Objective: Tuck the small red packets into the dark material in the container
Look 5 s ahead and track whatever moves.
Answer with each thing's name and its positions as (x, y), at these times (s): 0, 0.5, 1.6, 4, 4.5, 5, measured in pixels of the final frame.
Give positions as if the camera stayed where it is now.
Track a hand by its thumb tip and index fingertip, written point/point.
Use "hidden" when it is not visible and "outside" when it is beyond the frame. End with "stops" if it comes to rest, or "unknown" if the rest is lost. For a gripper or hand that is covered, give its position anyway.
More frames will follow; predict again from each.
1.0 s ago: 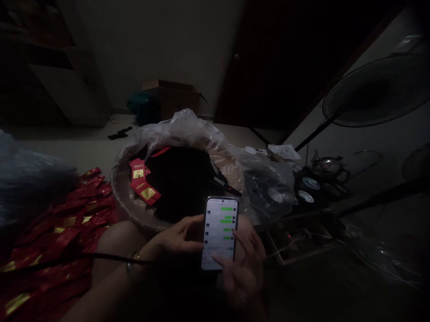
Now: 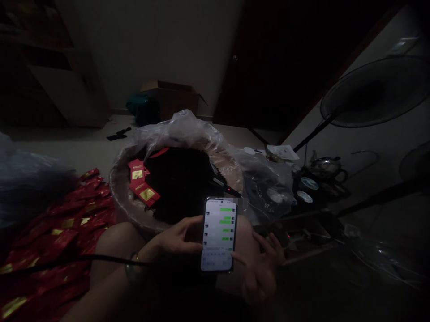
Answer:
red packet with gold label: (146, 194) (146, 194) (146, 194) (150, 200) (158, 195) (167, 189)
left hand: (207, 251)/(223, 224) (206, 252)/(223, 223) (211, 256)/(229, 227) (138, 189)/(142, 183) (173, 192)/(186, 172) (163, 194)/(171, 184)
right hand: (250, 262)/(232, 252) (249, 262)/(233, 254) (224, 238)/(218, 217) unknown

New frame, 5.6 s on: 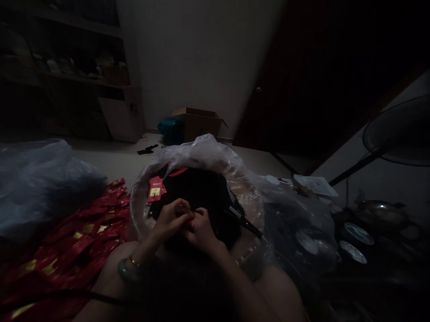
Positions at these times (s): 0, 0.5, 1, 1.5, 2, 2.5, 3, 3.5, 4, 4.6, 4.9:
red packet with gold label: (190, 220) (194, 214) (194, 219) (179, 213) (179, 213) (187, 210) (187, 208) (190, 212) (197, 223) (195, 228) (192, 231)
left hand: (190, 214)/(188, 209) (192, 220)/(197, 200) (185, 223)/(193, 213) (179, 219)/(181, 205) (179, 218)/(180, 203) (190, 217)/(189, 202) (192, 214)/(187, 200) (195, 220)/(191, 202) (200, 226)/(199, 213) (190, 221)/(196, 222) (191, 227)/(193, 232)
right hand: (180, 229)/(182, 233) (196, 209)/(186, 212) unknown

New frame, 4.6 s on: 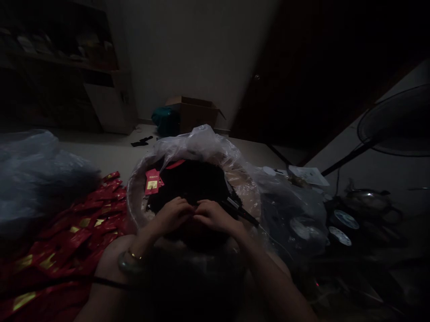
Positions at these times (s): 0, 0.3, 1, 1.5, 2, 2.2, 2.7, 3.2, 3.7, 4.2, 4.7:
red packet with gold label: (195, 220) (192, 223) (198, 221) (196, 220) (196, 217) (197, 220) (198, 225) (197, 222) (197, 219) (198, 221) (202, 231)
black handheld heat sealer: (242, 213) (242, 213) (242, 213) (242, 213) (242, 213) (242, 213) (242, 213) (242, 213) (242, 213) (235, 202) (223, 218)
left hand: (190, 213)/(195, 214) (191, 219)/(193, 223) (195, 217)/(198, 220) (194, 213)/(196, 217) (193, 215)/(197, 206) (193, 216)/(198, 211) (195, 211)/(195, 213) (195, 205)/(194, 205) (205, 215)/(202, 212) (209, 219)/(205, 217) (214, 230)/(212, 222)
right hand: (197, 214)/(194, 217) (209, 201)/(207, 186) (205, 200)/(200, 197) (209, 201)/(202, 197) (201, 219)/(202, 219) (201, 219)/(198, 213) (203, 214)/(205, 215) (200, 205)/(204, 203) (213, 203)/(212, 199) (228, 209)/(227, 197) (213, 217)/(210, 213)

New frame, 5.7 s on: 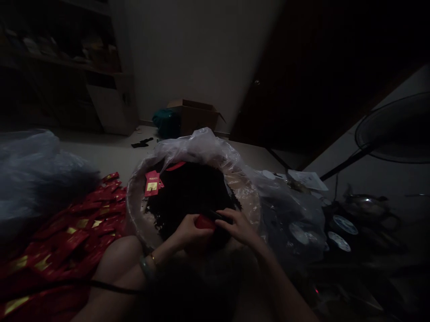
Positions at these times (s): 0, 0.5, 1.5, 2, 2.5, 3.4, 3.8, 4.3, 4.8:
red packet with gold label: (152, 183) (152, 183) (152, 183) (152, 183) (151, 182) (198, 208) (199, 216) (208, 215) (202, 220)
black handheld heat sealer: (219, 216) (216, 221) (244, 221) stops
left hand: (213, 231)/(210, 226) (208, 217)/(209, 215) (200, 207)/(201, 219) (174, 203)/(169, 195) (153, 191)/(140, 184) (196, 206)/(201, 205) (197, 209)/(200, 212) (202, 217)/(206, 210) (198, 222)/(202, 214)
right hand: (216, 220)/(212, 216) (215, 226)/(211, 220) (204, 213)/(205, 220) (163, 169)/(162, 170) (155, 184)/(154, 182) (201, 200)/(200, 203) (204, 216)/(200, 217) (200, 215)/(201, 224) (204, 206)/(197, 221)

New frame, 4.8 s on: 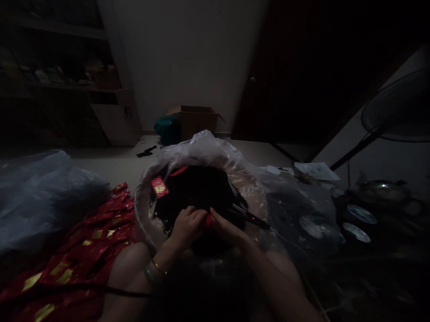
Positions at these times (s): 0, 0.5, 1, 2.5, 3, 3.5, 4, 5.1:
red packet with gold label: (208, 221) (183, 208) (176, 205) (184, 208) (195, 208) (197, 207) (194, 218) (188, 219)
left hand: (204, 223)/(207, 215) (186, 214)/(183, 202) (181, 208)/(176, 197) (192, 214)/(186, 202) (196, 224)/(195, 215) (195, 226)/(193, 221) (200, 228)/(200, 218) (191, 204)/(191, 204)
right hand: (208, 207)/(202, 222) (211, 256)/(206, 216) (181, 233)/(178, 225) (191, 213)/(189, 215) (195, 201)/(194, 204) (197, 191)/(200, 195) (197, 222)/(195, 213) (193, 206)/(193, 204)

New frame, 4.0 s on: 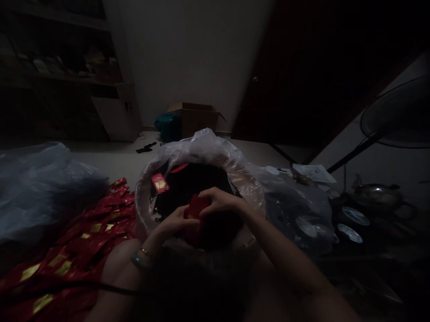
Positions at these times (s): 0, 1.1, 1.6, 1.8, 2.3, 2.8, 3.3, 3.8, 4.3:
red packet with gold label: (196, 214) (190, 215) (188, 217) (190, 219) (194, 220) (201, 225) (201, 226) (200, 226) (197, 224)
black handheld heat sealer: (251, 214) (251, 214) (251, 214) (251, 214) (243, 206) (213, 211) (216, 210) (211, 211) (237, 202)
left hand: (201, 224)/(201, 214) (193, 201)/(192, 200) (198, 210)/(195, 205) (201, 216)/(196, 212) (205, 220)/(201, 215) (211, 225)/(211, 219) (211, 225)/(207, 224) (211, 225)/(210, 218) (207, 212)/(206, 210)
right hand: (199, 218)/(197, 210) (194, 203)/(194, 201) (192, 203)/(195, 203) (199, 201)/(198, 199) (239, 212)/(236, 202) (212, 217)/(206, 212) (212, 218)/(209, 207) (211, 217)/(207, 210) (231, 208)/(231, 201)

